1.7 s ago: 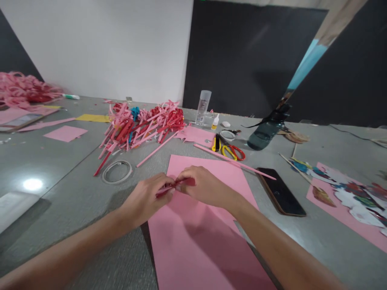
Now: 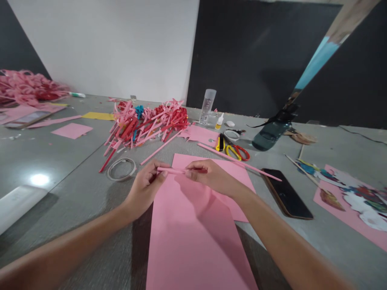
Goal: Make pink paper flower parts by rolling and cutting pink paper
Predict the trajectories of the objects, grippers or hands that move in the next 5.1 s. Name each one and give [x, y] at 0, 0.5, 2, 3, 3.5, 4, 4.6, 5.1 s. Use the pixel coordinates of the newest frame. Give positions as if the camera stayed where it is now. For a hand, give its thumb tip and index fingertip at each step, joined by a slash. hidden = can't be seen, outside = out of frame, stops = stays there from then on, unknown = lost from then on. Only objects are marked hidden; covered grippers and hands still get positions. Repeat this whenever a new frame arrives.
pink paper sheet: [193, 238] [191, 239] [185, 239] [184, 245] [184, 246] [186, 247] [192, 249] [193, 244]
left hand: [167, 171]/[168, 170] [168, 173]/[168, 172] [165, 173]/[164, 172] [173, 186]/[174, 181] [173, 187]/[169, 189] [174, 186]/[172, 185] [175, 188]/[172, 188] [178, 191]/[175, 193]
right hand: [187, 173]/[189, 179] [188, 172]/[188, 177] [186, 172]/[182, 174] [182, 182]/[182, 192] [182, 184]/[181, 193] unknown

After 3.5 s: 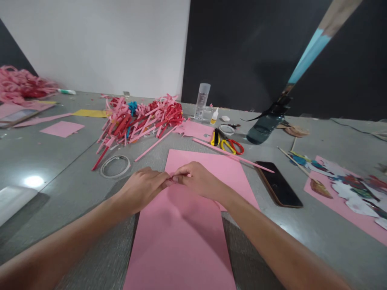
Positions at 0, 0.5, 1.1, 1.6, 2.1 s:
pink paper sheet: [179, 238] [181, 238] [187, 240] [188, 235] [190, 230]
left hand: [168, 182]/[164, 184] [168, 181]/[167, 180] [169, 183]/[167, 183] [172, 186]/[170, 188] [173, 185]/[172, 187]

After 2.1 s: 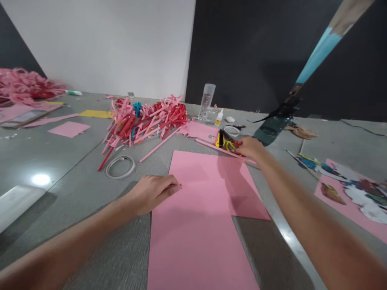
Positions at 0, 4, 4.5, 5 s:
pink paper sheet: [195, 235] [180, 202] [177, 199] [179, 195]
scissors with red and yellow handles: [232, 145] hidden hidden outside
left hand: [178, 188]/[176, 190] [171, 251]/[178, 247] [170, 247]/[178, 242] [172, 241]/[177, 241]

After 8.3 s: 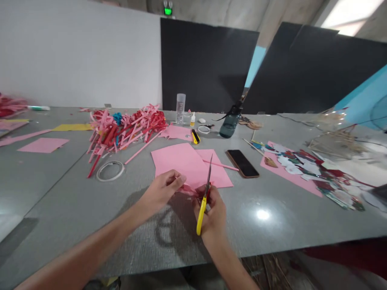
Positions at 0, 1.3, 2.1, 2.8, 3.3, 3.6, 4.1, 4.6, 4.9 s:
pink paper sheet: [180, 165] [174, 168] [176, 170] [175, 169] [172, 166] [161, 174] [168, 173] [170, 166] [170, 165]
scissors with red and yellow handles: hidden [219, 186] [221, 184] [221, 185] [222, 184] [218, 185] [221, 186] [222, 188] [228, 187]
left hand: [184, 178]/[182, 186] [181, 186]/[183, 192] [185, 197]/[188, 198] [184, 194]/[188, 198] [185, 196]/[187, 198] [182, 194]/[184, 198] [180, 199]/[183, 201] [177, 188]/[180, 188] [177, 189]/[180, 188]

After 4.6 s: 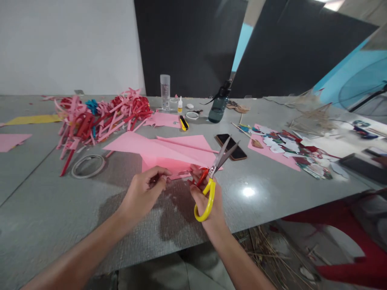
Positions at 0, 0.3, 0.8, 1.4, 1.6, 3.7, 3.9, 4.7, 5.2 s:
pink paper sheet: [156, 154] [157, 153] [163, 158] [179, 159] [178, 161] [127, 157] [128, 162] [133, 156] [142, 152]
scissors with red and yellow handles: [212, 172] [218, 169] [219, 167] [244, 186] [241, 187] [223, 186] [222, 186] [216, 189] [211, 190]
left hand: [166, 177]/[169, 176] [166, 177]/[169, 176] [169, 184]/[175, 185] [166, 174]/[169, 177] [165, 174]/[168, 175] [166, 173]/[171, 171] [166, 172]/[171, 170] [165, 173]/[169, 175] [167, 177]/[175, 173]
right hand: [190, 184]/[193, 169] [196, 181]/[202, 169] [195, 178]/[204, 169] [220, 184]/[225, 183] [219, 183]/[224, 183] [201, 195]/[208, 187] [200, 194]/[208, 188] [198, 197]/[203, 189] [193, 190]/[199, 178]

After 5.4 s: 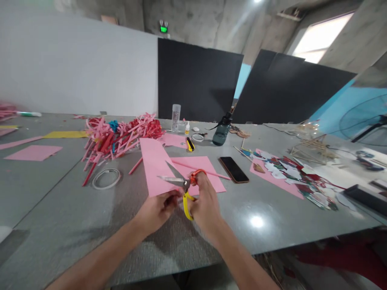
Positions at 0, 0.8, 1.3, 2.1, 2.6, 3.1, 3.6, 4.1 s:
pink paper sheet: [160, 169] [191, 174] [190, 173] [187, 174] [188, 173] [186, 174] [182, 173] [181, 173]
scissors with red and yellow handles: [186, 184] [222, 181] [218, 185] [218, 185] [219, 186] [220, 185] [221, 184] [212, 188]
left hand: [175, 200]/[182, 198] [174, 199]/[180, 195] [169, 196]/[174, 194] [161, 205]/[167, 200] [180, 204]/[182, 203] [178, 204]/[180, 205] [178, 202]/[183, 201] [178, 202]/[181, 201]
right hand: [190, 193]/[189, 180] [215, 188]/[220, 186] [215, 193]/[217, 187] [213, 194]/[216, 190] [211, 192]/[216, 191] [210, 191]/[216, 189] [210, 189]/[216, 189] [204, 194]/[206, 188]

